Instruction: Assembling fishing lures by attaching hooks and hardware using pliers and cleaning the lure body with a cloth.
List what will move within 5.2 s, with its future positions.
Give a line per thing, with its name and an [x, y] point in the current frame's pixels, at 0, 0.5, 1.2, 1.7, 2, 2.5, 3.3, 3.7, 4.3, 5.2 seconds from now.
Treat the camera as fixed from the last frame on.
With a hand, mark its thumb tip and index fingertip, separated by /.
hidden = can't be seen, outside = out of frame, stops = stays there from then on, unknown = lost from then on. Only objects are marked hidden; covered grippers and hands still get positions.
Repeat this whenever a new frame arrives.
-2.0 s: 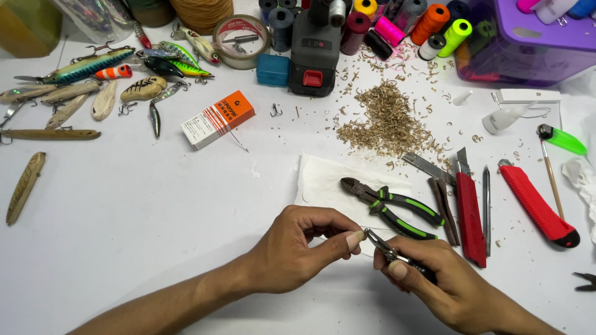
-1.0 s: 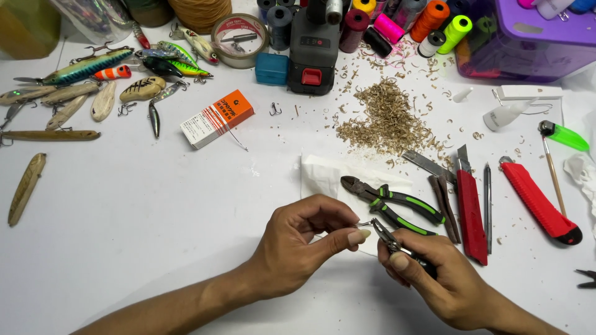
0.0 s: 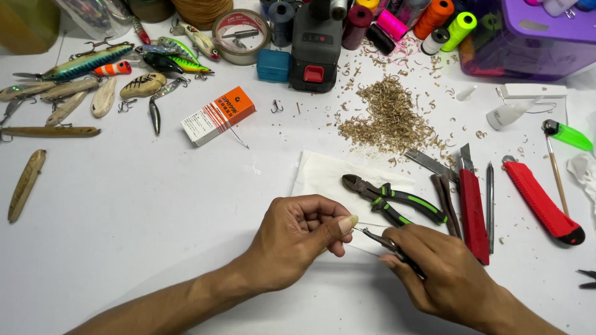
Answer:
black split-ring pliers: [393, 248] [395, 247] [394, 246] [390, 243] [392, 260] [419, 277] [417, 296] stops
red-handled pliers: [589, 279] [589, 279] [589, 279] [589, 279] [589, 279] [589, 279] [589, 279] outside outside [403, 248]
small treble hook: [357, 229] [357, 219] [358, 221] [354, 220] [344, 201] [348, 201] [338, 195] [336, 193] [341, 195] [351, 205]
tiny metal split ring: [364, 230] [365, 220] [367, 221] [361, 219] [351, 202] [355, 201] [345, 194] [342, 192] [347, 195] [358, 205]
left hand: [352, 222]/[353, 222] [350, 217]/[350, 219] [351, 218]/[353, 221] [348, 215]/[348, 220] [337, 200]/[338, 201] [341, 204]/[344, 200] [330, 199]/[332, 195] [328, 196]/[330, 192] [334, 198]/[337, 196] [342, 208]/[345, 203]
right hand: [387, 258]/[384, 241] [395, 258]/[380, 270] [390, 255]/[380, 271] [383, 250]/[386, 230] [391, 279]/[384, 248] [404, 288]/[411, 256] unknown

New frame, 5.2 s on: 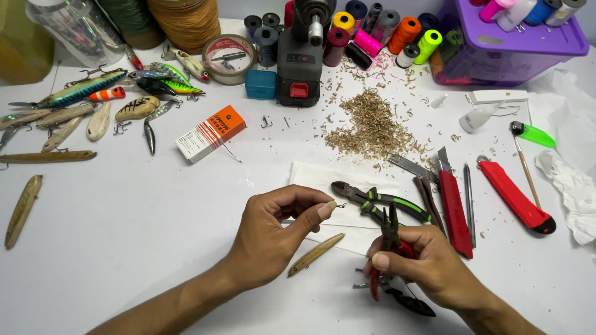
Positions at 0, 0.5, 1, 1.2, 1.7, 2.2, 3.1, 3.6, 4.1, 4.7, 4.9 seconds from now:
red-handled pliers: [390, 244] [380, 232] [383, 227] [390, 229] [391, 241] [381, 253] [381, 250] [383, 246] stops
small treble hook: [338, 206] [349, 219] [363, 228] [360, 223] [353, 218] [349, 217] [351, 224] stops
tiny metal split ring: [345, 205] [355, 220] [364, 221] [367, 222] [360, 218] [355, 217] [355, 225] stops
left hand: [331, 208]/[333, 204] [341, 222]/[344, 216] [354, 232]/[357, 228] [349, 224]/[352, 220] [343, 219]/[346, 216] [341, 219]/[341, 214] [346, 226]/[346, 224] stops
right hand: [372, 258]/[370, 262] [389, 236]/[360, 236] [385, 236]/[364, 217] [392, 237]/[367, 216] [392, 258]/[366, 232] [379, 264]/[354, 256] [384, 257]/[352, 255] [381, 256]/[372, 229] [379, 254]/[369, 235] [382, 256]/[356, 263] [378, 255]/[373, 230]

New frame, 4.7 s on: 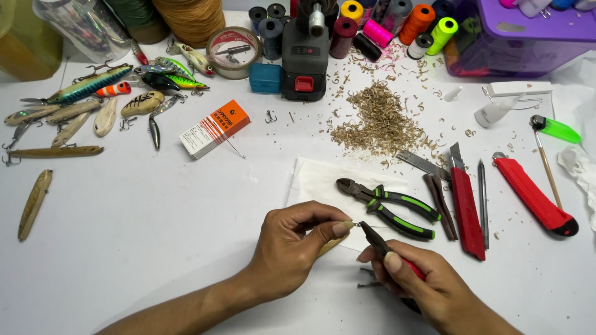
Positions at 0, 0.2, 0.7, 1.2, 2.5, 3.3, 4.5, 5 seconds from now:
red-handled pliers: [386, 249] [385, 245] [386, 250] [384, 238] [266, 210] [317, 225] [471, 266] [506, 245]
small treble hook: [354, 224] [354, 225] [354, 224] [354, 226] [231, 221] stops
small treble hook: [270, 117] [270, 117] [270, 117] [270, 117] [270, 117] [270, 117] hidden [254, 212]
tiny metal split ring: [359, 224] [360, 224] [360, 224] [359, 218] [255, 208] [256, 214] [256, 214] hidden
left hand: [347, 226]/[348, 222] [348, 226]/[349, 225] [347, 226]/[349, 224] [350, 228]/[351, 228] [227, 223]/[228, 219] [224, 206]/[226, 196] [256, 156]/[249, 166] [249, 204]/[241, 218]
right hand: [387, 257]/[361, 264] [384, 256]/[379, 230] [388, 257]/[359, 265] [383, 248]/[384, 219] [298, 235]/[285, 189] [336, 239]/[325, 198] [470, 269]/[476, 250] [501, 249]/[518, 241]

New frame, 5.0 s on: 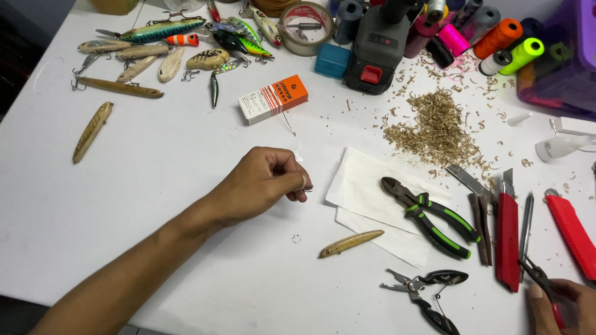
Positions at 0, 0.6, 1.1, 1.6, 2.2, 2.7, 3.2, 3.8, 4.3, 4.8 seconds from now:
black split-ring pliers: [426, 292] [426, 292] [419, 294] [417, 296] [429, 281] [358, 262] [338, 259] [337, 255] [340, 256] [346, 252]
small treble hook: [306, 189] [304, 202] [304, 204] [302, 202] [305, 204] [312, 211] [316, 216] [319, 219] [318, 221] [315, 221]
left hand: [307, 179]/[297, 191] [304, 206]/[288, 212] [300, 207]/[289, 216] [295, 202]/[286, 210] [300, 203]/[289, 214] [304, 212]/[294, 225] [311, 213]/[299, 228] [313, 217]/[302, 232] [311, 214]/[300, 228] [307, 214]/[296, 228]
right hand: [534, 286]/[554, 282] [464, 312]/[481, 281] [409, 313]/[425, 271] [406, 320]/[423, 276] [457, 288]/[412, 271] [379, 255]/[343, 265] [358, 251]/[318, 265] [360, 246]/[320, 260] [361, 253]/[325, 261] [364, 254]/[330, 259]

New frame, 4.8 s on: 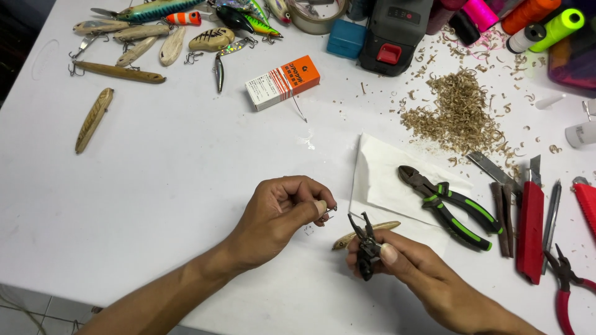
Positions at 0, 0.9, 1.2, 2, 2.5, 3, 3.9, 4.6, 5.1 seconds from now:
black split-ring pliers: [368, 248] [354, 251] [355, 251] [350, 259] [354, 252] [358, 249] [359, 248] [359, 246] [365, 250]
right hand: [384, 248]/[345, 252] [372, 243]/[335, 257] [372, 244]/[337, 260] [365, 251]/[332, 265] [370, 244]/[334, 261] [374, 242]/[338, 255] [370, 246]/[340, 254] [368, 246]/[343, 254] [376, 240]/[352, 266]

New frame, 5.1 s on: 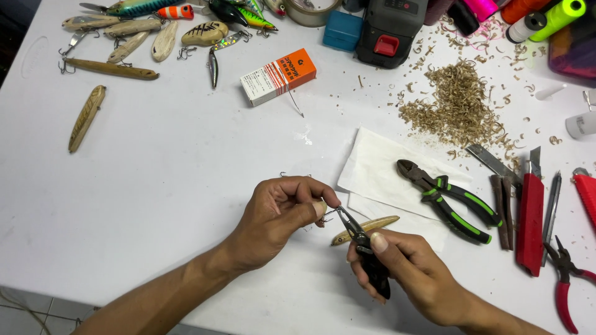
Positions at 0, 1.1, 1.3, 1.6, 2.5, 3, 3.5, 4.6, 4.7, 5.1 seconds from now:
black split-ring pliers: [364, 248] [359, 244] [362, 243] [365, 243] [387, 240] [383, 251] [382, 259] stops
small treble hook: [330, 213] [331, 211] [331, 211] [328, 213] [355, 209] [340, 225] [342, 235] stops
left hand: [323, 208]/[306, 223] [323, 205]/[308, 220] [322, 206]/[304, 220] [322, 206]/[310, 220] [342, 223]/[345, 200] [344, 237]/[353, 220] [343, 242]/[351, 231] stops
right hand: [374, 237]/[350, 264] [370, 238]/[343, 258] [372, 239]/[346, 257] [375, 239]/[354, 262] [393, 241]/[390, 268] [391, 246]/[384, 282] [388, 254]/[394, 296] [389, 265]/[378, 285] stops

